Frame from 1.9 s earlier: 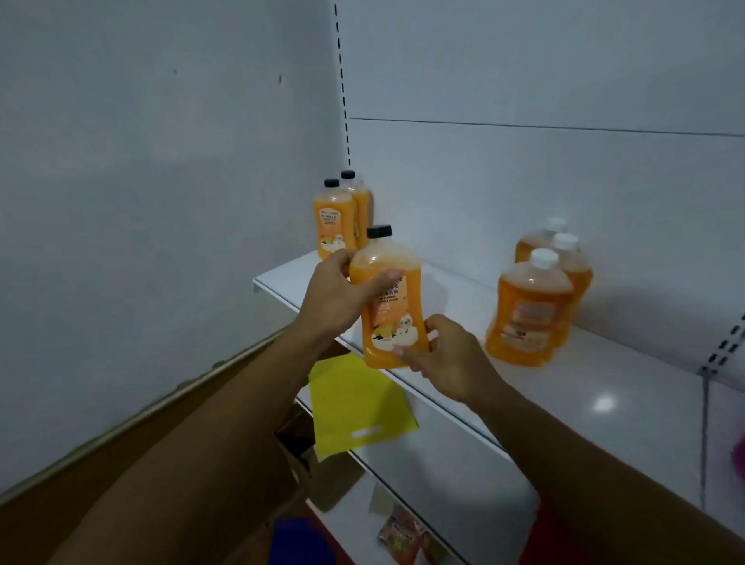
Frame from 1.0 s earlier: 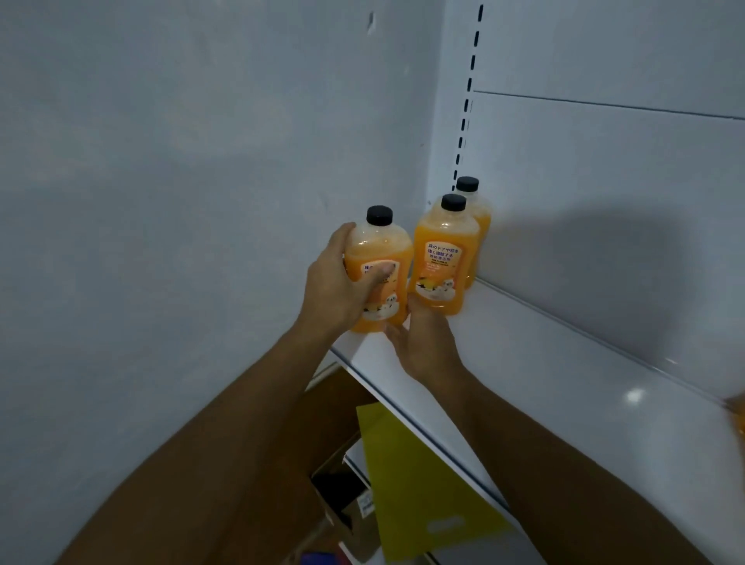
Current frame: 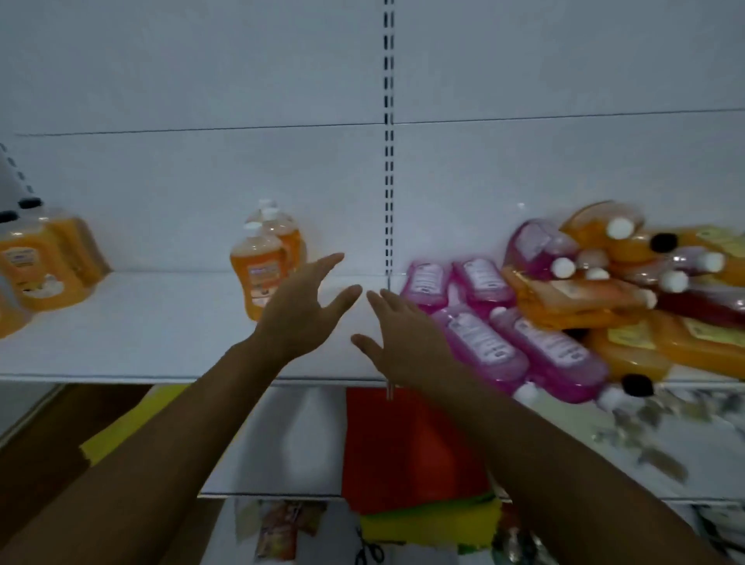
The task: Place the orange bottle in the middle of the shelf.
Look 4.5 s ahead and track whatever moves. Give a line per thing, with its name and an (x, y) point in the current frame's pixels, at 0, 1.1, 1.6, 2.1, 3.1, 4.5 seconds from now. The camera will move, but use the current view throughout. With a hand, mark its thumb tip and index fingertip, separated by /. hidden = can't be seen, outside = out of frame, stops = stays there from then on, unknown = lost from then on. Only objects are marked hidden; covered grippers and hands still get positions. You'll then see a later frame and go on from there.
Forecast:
orange bottle with white cap: (579, 301) (598, 295) (578, 292) (422, 293) (201, 280) (226, 248)
left hand: (358, 285)/(341, 251) (588, 325)/(559, 280) (564, 313)/(546, 270) (424, 332)/(394, 271) (243, 325)/(211, 275) (406, 333)/(383, 299)
right hand: (352, 330)/(370, 284) (594, 319)/(604, 300) (592, 316)/(605, 291) (440, 270)/(465, 272) (205, 292)/(216, 247) (427, 303)/(436, 263)

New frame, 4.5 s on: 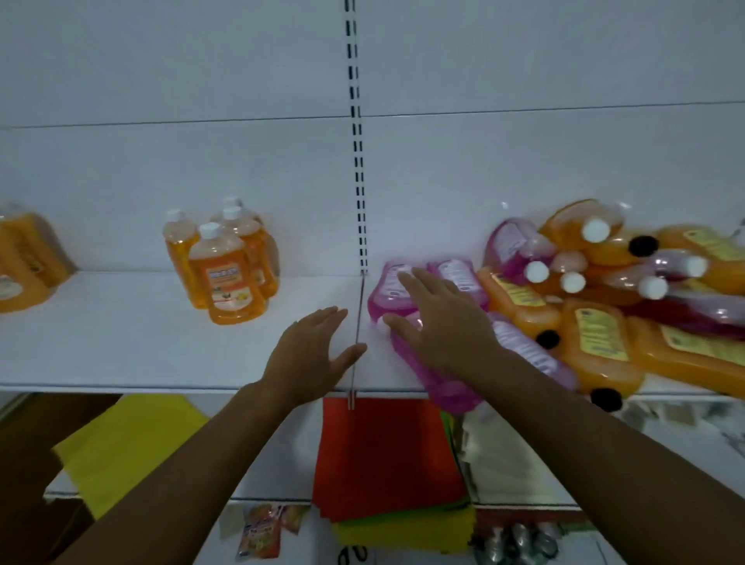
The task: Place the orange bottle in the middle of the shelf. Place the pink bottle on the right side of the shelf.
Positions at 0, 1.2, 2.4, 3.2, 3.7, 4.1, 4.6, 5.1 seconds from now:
orange bottle with white cap: (581, 224) (573, 218) (257, 299) (213, 293) stops
pink bottle with white cap: (445, 384) (445, 384) (445, 384) (445, 384) (445, 384) (445, 384) (456, 365) (425, 364)
left hand: (367, 341)/(346, 304) (516, 271)/(509, 236) (256, 334)/(228, 309) (221, 324)/(212, 321) (313, 342)/(302, 324) (444, 318)/(437, 299) (421, 338)/(438, 317) (428, 385)/(414, 323)
right hand: (385, 311)/(400, 267) (594, 243)/(577, 205) (245, 301)/(243, 240) (192, 275)/(196, 224) (322, 287)/(338, 243) (488, 299)/(502, 264) (504, 394)/(471, 333) (449, 404)/(429, 335)

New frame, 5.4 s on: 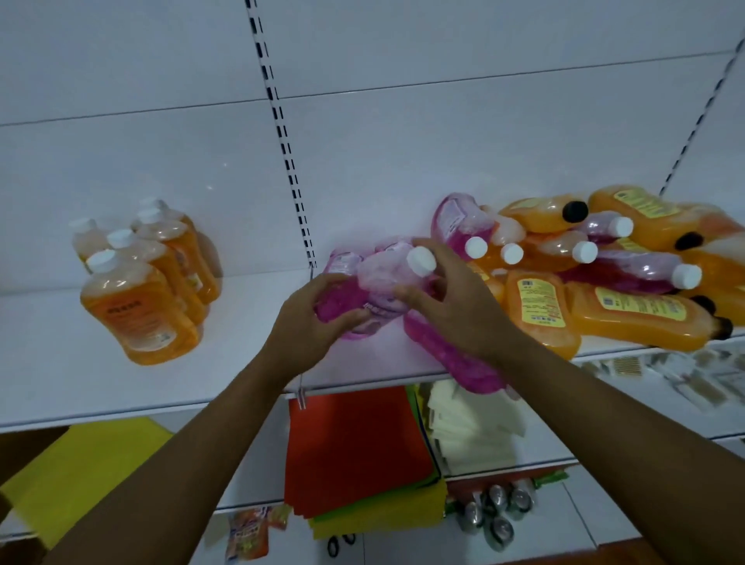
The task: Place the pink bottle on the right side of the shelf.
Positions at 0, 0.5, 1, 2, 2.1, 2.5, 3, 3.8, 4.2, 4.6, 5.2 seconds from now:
pink bottle with white cap: (375, 287) (665, 214) outside outside outside outside stops
pink bottle with white cap: (458, 355) (458, 355) (458, 355) (458, 355) (458, 355) (458, 355) (458, 355) (458, 355) (454, 335) (448, 341) (732, 286)
left hand: (368, 314)/(355, 278) (665, 258)/(643, 221) outside outside outside outside outside (518, 401)/(485, 366) (427, 344)/(415, 299) (404, 357)/(415, 304) (659, 317)/(611, 288)
right hand: (391, 290)/(403, 240) (698, 185)/(723, 146) outside outside outside outside outside (564, 420)/(522, 345) (499, 401)/(453, 346) (472, 380)/(439, 326) (714, 275)/(702, 217)

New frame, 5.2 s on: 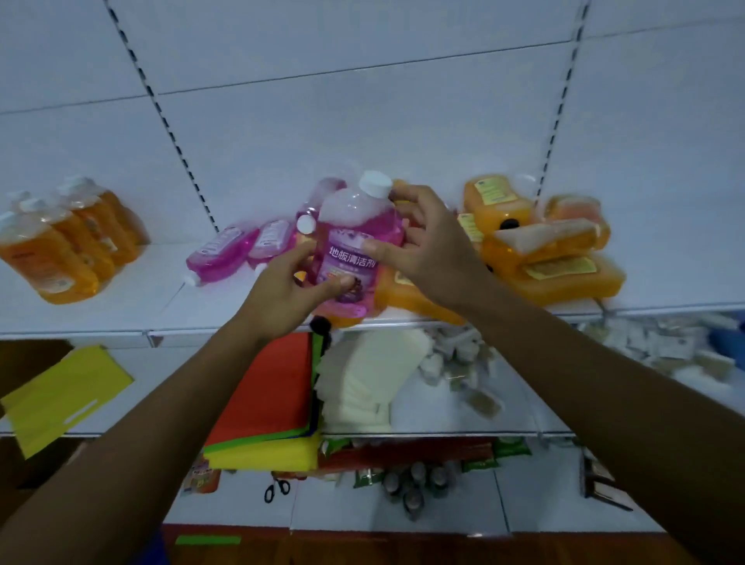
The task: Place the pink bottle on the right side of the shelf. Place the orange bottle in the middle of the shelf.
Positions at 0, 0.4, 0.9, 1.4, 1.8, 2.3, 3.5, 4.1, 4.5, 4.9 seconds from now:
pink bottle with white cap: (353, 249) outside outside outside outside outside hidden hidden hidden hidden
orange bottle with white cap: (541, 243) (541, 243) (541, 243) (541, 243) (541, 243) (541, 243) (566, 229) (453, 198) (210, 242) (88, 262)
left hand: (356, 280)/(345, 256) (680, 298)/(663, 252) outside outside outside outside (541, 244)/(534, 206) (447, 221)/(423, 212) (202, 278)/(191, 273) (92, 301)/(87, 285)
right hand: (359, 242)/(383, 195) outside outside outside outside outside (588, 219)/(597, 197) (482, 198)/(495, 162) (220, 228)/(238, 179) (85, 259)/(88, 208)

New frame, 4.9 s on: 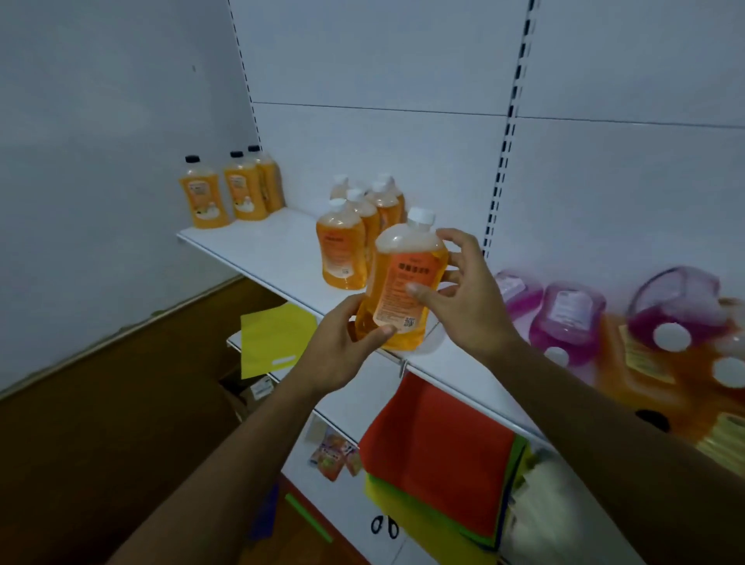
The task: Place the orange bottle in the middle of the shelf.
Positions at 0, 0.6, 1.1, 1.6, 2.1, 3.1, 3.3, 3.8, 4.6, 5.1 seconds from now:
orange bottle with white cap: (403, 283) (361, 261) (339, 251) (340, 242) stops
orange bottle with black cap: outside outside outside outside outside outside outside outside (280, 261) (203, 222)
left hand: (392, 325)/(388, 303) (356, 289)/(349, 270) (329, 276)/(325, 262) (369, 307)/(366, 292) (630, 453)/(615, 386) outside outside outside (284, 292)/(262, 240) (211, 242)/(197, 218)
right hand: (409, 284)/(435, 233) (358, 262)/(372, 220) (329, 250)/(349, 215) (375, 276)/(405, 242) (719, 439)/outside outside outside outside (262, 255)/(269, 206) (192, 208)/(190, 163)

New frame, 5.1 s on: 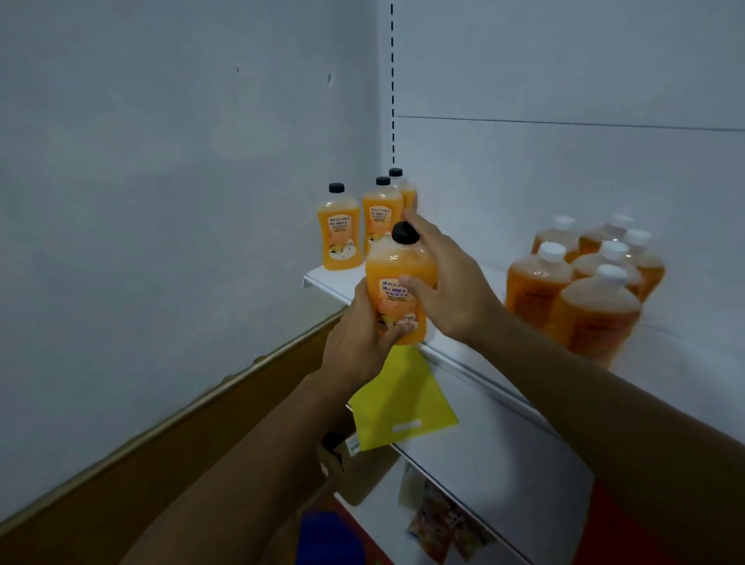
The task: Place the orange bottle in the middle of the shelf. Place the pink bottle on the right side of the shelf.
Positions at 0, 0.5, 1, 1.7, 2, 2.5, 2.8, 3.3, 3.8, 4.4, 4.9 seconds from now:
orange bottle with black cap: (400, 287) (381, 238) (383, 229) (381, 240) (381, 240) hidden hidden hidden hidden hidden hidden
left hand: (417, 318)/(386, 279) (389, 252)/(368, 249) (381, 269)/(372, 241) (462, 361)/(426, 312) (676, 530)/(617, 415) outside outside outside outside unknown
right hand: (402, 272)/(409, 208) (372, 237)/(383, 191) (378, 227)/(397, 180) (460, 279)/(502, 219) outside unknown

